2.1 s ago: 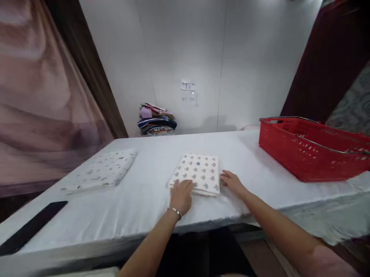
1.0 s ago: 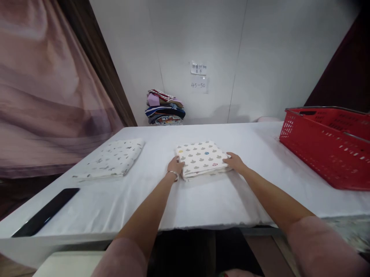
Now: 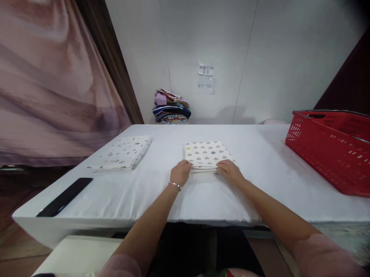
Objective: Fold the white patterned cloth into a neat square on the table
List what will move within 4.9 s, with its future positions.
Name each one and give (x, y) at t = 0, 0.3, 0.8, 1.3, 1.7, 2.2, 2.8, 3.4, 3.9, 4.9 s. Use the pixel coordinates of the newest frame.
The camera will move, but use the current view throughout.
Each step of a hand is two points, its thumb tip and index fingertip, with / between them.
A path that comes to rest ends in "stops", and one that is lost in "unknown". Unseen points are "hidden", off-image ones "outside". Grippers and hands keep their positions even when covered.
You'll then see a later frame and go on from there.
left hand: (190, 167)/(193, 166) (189, 171)/(192, 169) (196, 172)/(198, 169) (195, 171)/(198, 170) (196, 169)/(197, 169) (190, 170)/(196, 168) (195, 172)/(196, 169) (197, 169)/(196, 168) (198, 172)/(199, 166) (196, 172)/(200, 169)
right hand: (219, 167)/(215, 167) (217, 169)/(213, 170) (218, 168)/(213, 168) (217, 170)/(212, 170) (215, 168)/(211, 169) (213, 170)/(209, 168) (206, 170)/(203, 170) stops

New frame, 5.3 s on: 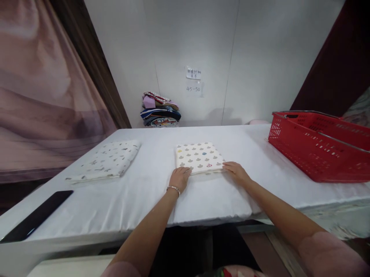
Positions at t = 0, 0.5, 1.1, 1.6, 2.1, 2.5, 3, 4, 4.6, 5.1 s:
folded white cloth with crown pattern: (199, 157) (199, 159) (201, 161) (202, 161) (201, 162) (203, 162) (204, 166) (204, 164) (207, 168) (209, 169)
left hand: (188, 175)/(192, 172) (186, 174)/(191, 171) (192, 165)/(190, 164) (192, 160)/(190, 157) (194, 158)/(189, 153) (193, 158)/(190, 153) (187, 156)/(183, 154) (182, 157)/(182, 156) (186, 153)/(185, 154) (186, 166)/(187, 169)
right hand: (226, 169)/(221, 167) (218, 163)/(221, 157) (209, 158)/(208, 150) (208, 157)/(210, 151) (203, 152)/(205, 146) (206, 154)/(208, 148) unknown

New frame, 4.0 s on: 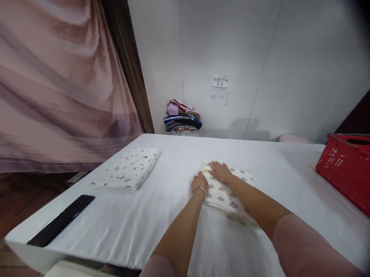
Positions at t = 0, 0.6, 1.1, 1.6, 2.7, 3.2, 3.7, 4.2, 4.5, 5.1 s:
folded white cloth with crown pattern: (228, 189) (230, 193) (233, 198) (236, 201) (237, 198) (235, 199) (239, 200) (236, 200) (235, 199) (240, 195)
left hand: (203, 175)/(202, 173) (207, 171)/(206, 171) (207, 189)/(208, 192) (216, 191)/(214, 195) (209, 175)/(211, 180) (208, 174)/(210, 180) (212, 191)/(214, 193) (213, 183)/(209, 187) (217, 190)/(206, 185) (209, 180)/(204, 175)
right hand: (210, 170)/(210, 164) (242, 175)/(249, 180) (252, 186)/(258, 191) unknown

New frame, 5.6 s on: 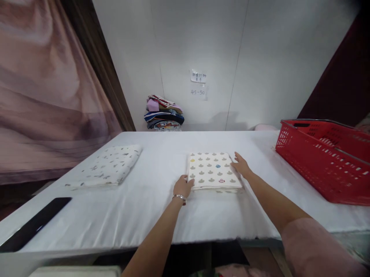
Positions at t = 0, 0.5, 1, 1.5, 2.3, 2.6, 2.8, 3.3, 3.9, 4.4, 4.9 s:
left hand: (191, 179)/(187, 176) (203, 188)/(204, 181) (204, 183)/(207, 182) (205, 186)/(207, 185) (197, 181)/(204, 178) (196, 186)/(204, 182) (196, 184)/(205, 181) (195, 183)/(203, 181) (191, 183)/(199, 181) (187, 183)/(194, 181) (191, 166)/(191, 169)
right hand: (231, 163)/(234, 153) (233, 188)/(229, 184) (230, 184)/(226, 184) (230, 187)/(225, 187) (228, 185)/(222, 182) (227, 187)/(221, 184) (226, 186)/(219, 182) (222, 187)/(216, 183) (220, 188)/(213, 184) (215, 191)/(204, 185) (212, 192)/(202, 186)

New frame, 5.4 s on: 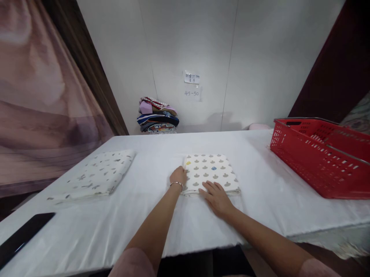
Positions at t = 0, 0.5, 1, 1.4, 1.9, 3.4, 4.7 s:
left hand: (185, 170)/(185, 172) (198, 179)/(196, 172) (200, 177)/(198, 174) (200, 166)/(195, 160) (200, 166)/(195, 160) (196, 193)/(191, 179) (193, 189)/(192, 181)
right hand: (207, 197)/(199, 190) (209, 184)/(204, 177) (216, 165)/(219, 159) (215, 164)/(218, 158) (211, 162)/(213, 156) (234, 189)/(237, 176) (235, 188)/(235, 176)

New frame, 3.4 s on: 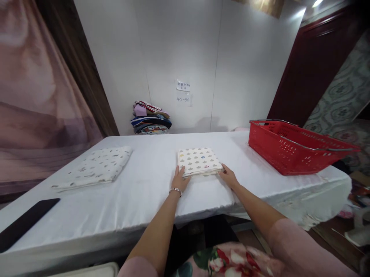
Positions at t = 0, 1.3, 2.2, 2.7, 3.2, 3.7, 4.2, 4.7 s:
left hand: (189, 177)/(184, 167) (186, 175)/(185, 169) (187, 176)/(185, 169) (188, 176)/(185, 169) (196, 170)/(196, 171) stops
right hand: (219, 172)/(221, 164) (220, 172)/(220, 164) (221, 171)/(219, 164) (220, 170)/(217, 166) (216, 169)/(213, 167) (218, 170)/(215, 168) (214, 172)/(212, 171) (214, 171)/(211, 172)

